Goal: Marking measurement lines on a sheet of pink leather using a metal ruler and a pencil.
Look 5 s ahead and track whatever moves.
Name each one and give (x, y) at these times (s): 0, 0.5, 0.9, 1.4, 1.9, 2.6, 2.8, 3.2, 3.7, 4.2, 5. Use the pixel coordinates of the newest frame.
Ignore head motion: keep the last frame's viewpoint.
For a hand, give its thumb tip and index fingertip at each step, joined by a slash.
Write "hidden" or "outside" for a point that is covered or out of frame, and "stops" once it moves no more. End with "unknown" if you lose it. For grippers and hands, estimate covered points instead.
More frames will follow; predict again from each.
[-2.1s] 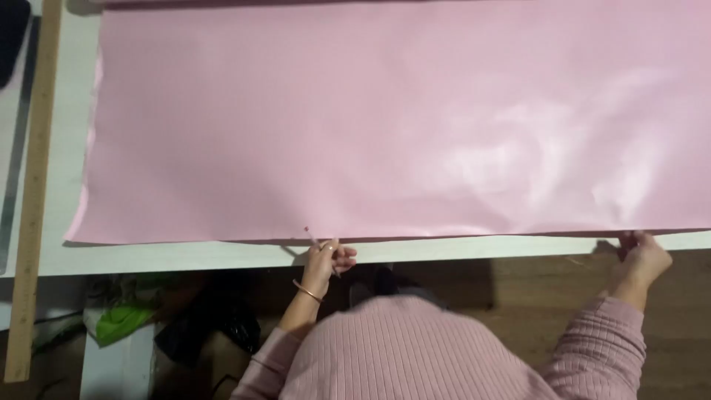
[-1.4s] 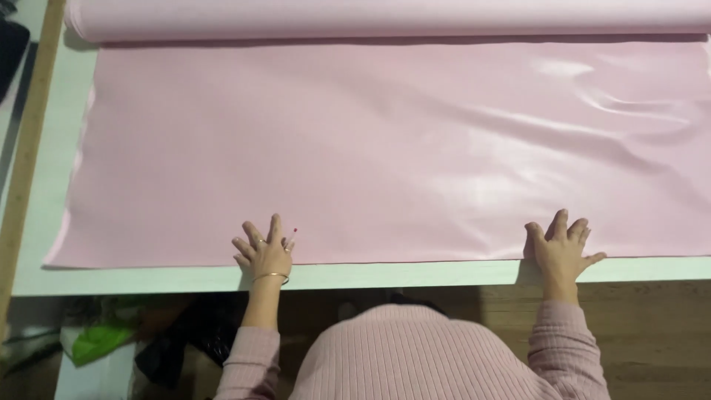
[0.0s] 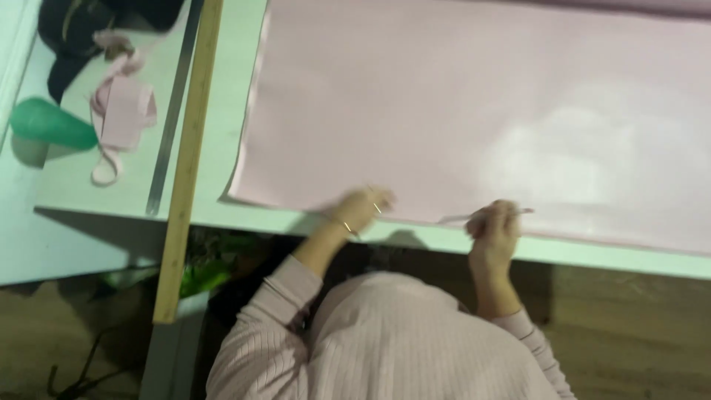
metal ruler: (178, 83) (178, 83) (178, 83) (178, 83) (211, 105) (280, 125) (274, 134) (310, 121) (336, 120) (339, 123) (359, 105)
thin pen with red end: (500, 213) (389, 221) (376, 244) (374, 244) (370, 244) (380, 245) (390, 250) (397, 235) (438, 235) (371, 240) (356, 227)
left hand: (388, 205)/(391, 200) (294, 197)/(280, 167) (237, 176)/(234, 176) (200, 178)/(187, 161) (212, 179)/(206, 183) (279, 208)/(276, 215) (264, 202)/(258, 198) (312, 140)/(298, 124) (339, 137)/(334, 136) (343, 143)/(330, 125) (371, 119)/(368, 90)
right hand: (498, 204)/(491, 212) (375, 246)/(377, 224) (362, 260)/(366, 236) (360, 256)/(363, 234) (357, 254)/(360, 232) (367, 248)/(368, 233) (377, 255)/(375, 244) (374, 248)/(380, 238) (417, 238)/(423, 229) (350, 263)/(357, 243) (345, 241)/(344, 223)

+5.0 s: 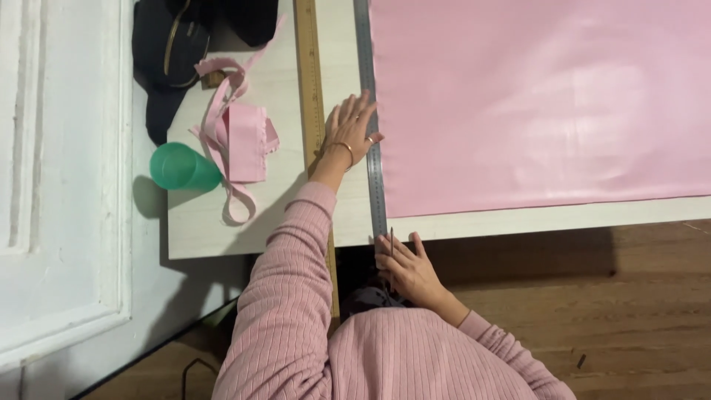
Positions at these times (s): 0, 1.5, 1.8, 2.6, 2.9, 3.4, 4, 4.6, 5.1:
metal ruler: (371, 128) (382, 126) (382, 126) (387, 128) (388, 129) (388, 136) (390, 142) (388, 145) (382, 139)
thin pen with red end: (392, 258) (395, 255) (396, 256) (394, 251) stops
left hand: (383, 136)/(374, 104) (387, 126)/(379, 96) (385, 125)/(382, 98) (388, 120)/(387, 94) (389, 119)/(387, 94) (388, 114)/(388, 87) (389, 114)/(392, 87) (388, 116)/(388, 89) (382, 118)/(382, 92)
right hand: (383, 273)/(379, 257) (387, 262)/(385, 255) (388, 263)/(387, 259) (387, 259)/(386, 255) (386, 259)/(386, 255) (388, 252)/(386, 247) stops

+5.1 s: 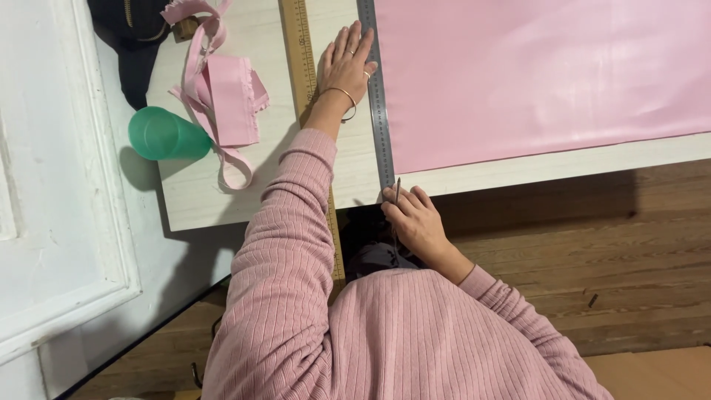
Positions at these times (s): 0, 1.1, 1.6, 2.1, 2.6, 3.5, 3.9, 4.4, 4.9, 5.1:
metal ruler: (375, 89) (374, 94) (371, 84) (371, 84) (374, 84) (375, 106) (375, 100) (363, 91) (358, 96) (357, 102)
thin pen with red end: (397, 209) (397, 198) (407, 65) (391, 42) (407, 142) (402, 55) (394, 30) outside outside (419, 37)
left hand: (374, 62)/(371, 29) (380, 82)/(368, 29) (367, 105)/(363, 33) (361, 97)/(363, 30) (371, 103)/(364, 22) (375, 130)/(368, 60) (378, 141)/(369, 78) (369, 148)/(357, 107) (371, 159)/(352, 87) (373, 160)/(352, 82)
right hand: (390, 215)/(386, 206) (386, 217)/(386, 200) (400, 64)/(393, 55) (382, 41)/(378, 33) (401, 138)/(397, 131) (393, 56)/(389, 55) (385, 36)/(384, 38) outside outside (408, 30)/(397, 25)

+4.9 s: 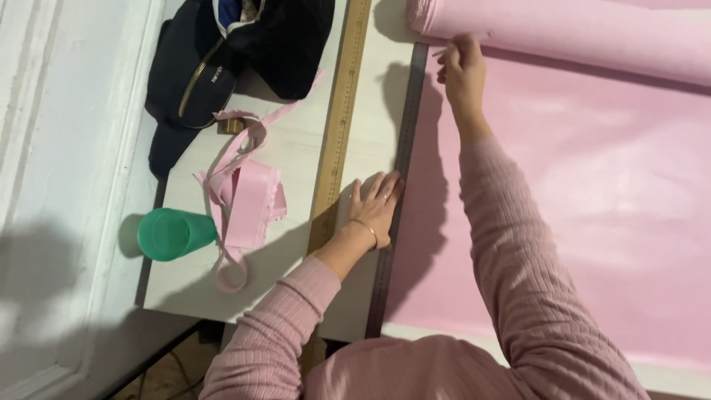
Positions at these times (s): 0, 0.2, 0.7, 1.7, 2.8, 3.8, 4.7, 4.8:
metal ruler: (401, 189) (399, 194) (478, 212) (494, 308) (445, 288) (437, 288) (447, 284) (448, 284)
thin pen with red end: (462, 44) (475, 171) (484, 303) (599, 333) (533, 305) (548, 325) (524, 312) (526, 311)
left hand: (390, 247)/(399, 180) (391, 249)/(401, 176) (465, 251)/(490, 187) (441, 331)/(429, 297) (355, 304)/(345, 273) (349, 293)/(338, 264) (354, 288)/(344, 262) (354, 288)/(345, 262)
right hand: (448, 45)/(445, 42) (469, 162)/(460, 154) (477, 309)/(481, 289) (571, 333)/(586, 326) (510, 304)/(520, 301) (551, 316)/(544, 303) (505, 308)/(515, 308) (505, 306)/(515, 304)

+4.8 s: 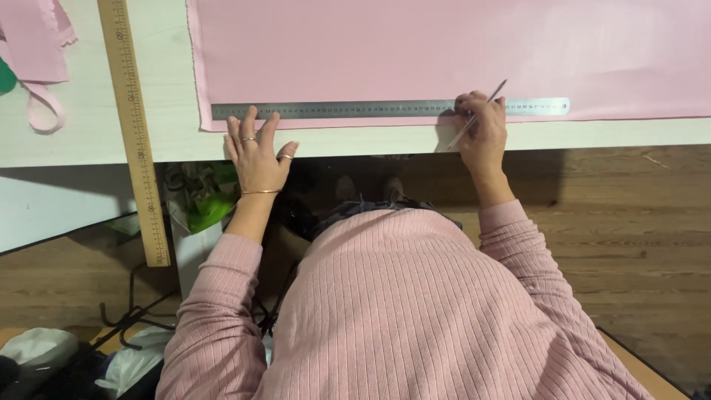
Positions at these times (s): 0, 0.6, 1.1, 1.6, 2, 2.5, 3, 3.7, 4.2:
metal ruler: (391, 109) (388, 107) (380, 110) (379, 130) (378, 132) (376, 132) (383, 107) (372, 97) (371, 98)
thin pen with red end: (478, 113) (508, 111) (502, 110) (502, 136) (505, 137) (499, 135) (513, 111) (506, 90) (501, 89)
left hand: (296, 144)/(277, 117) (292, 144)/(273, 118) (289, 147)/(270, 119) (289, 160)/(267, 131) (291, 165)/(265, 138) (288, 166)/(263, 140) (284, 134)/(260, 114) (281, 107)/(232, 86) (278, 107)/(231, 87)
right hand: (457, 118)/(464, 109) (491, 110)/(497, 99) (479, 109)/(484, 100) (485, 127)/(485, 120) (491, 130)/(494, 121) (487, 133)/(487, 121) (492, 115)/(500, 97) (478, 99)/(492, 82) (471, 103)/(487, 82)

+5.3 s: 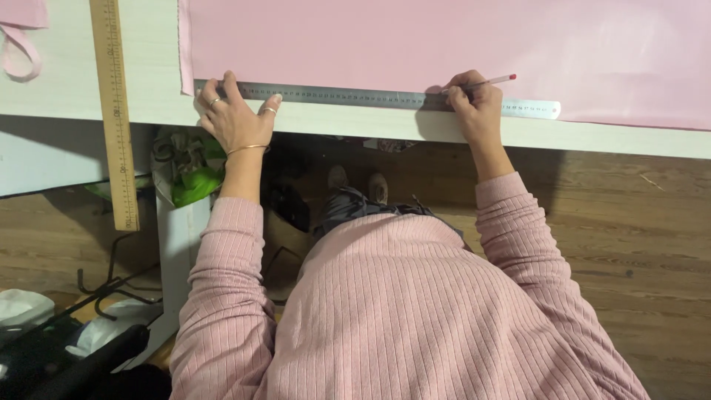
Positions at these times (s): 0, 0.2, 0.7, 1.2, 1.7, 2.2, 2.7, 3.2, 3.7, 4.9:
metal ruler: (377, 98) (376, 98) (375, 102) (372, 101) (369, 111) (373, 91) (371, 36) (357, 35) (358, 38) (347, 31)
thin pen with red end: (480, 84) (479, 85) (476, 89) (482, 89) (493, 137) (514, 102) (526, 42) (522, 47) (519, 52) (525, 51)
left hand: (279, 101)/(228, 74) (278, 101)/(227, 74) (277, 102)/(226, 76) (277, 102)/(227, 75) (260, 114)/(216, 92) (267, 109)/(237, 84) (261, 65)/(226, 30) (257, 66)/(217, 32) (260, 65)/(221, 30) (249, 50)/(213, 16)
right hand: (454, 88)/(449, 88) (452, 88)/(448, 88) (447, 87)/(447, 90) (454, 87)/(450, 86) (478, 132)/(485, 114) (500, 93)/(505, 84) (501, 49)/(520, 31) (500, 58)/(514, 34) (499, 59)/(511, 39) (514, 38)/(527, 22)

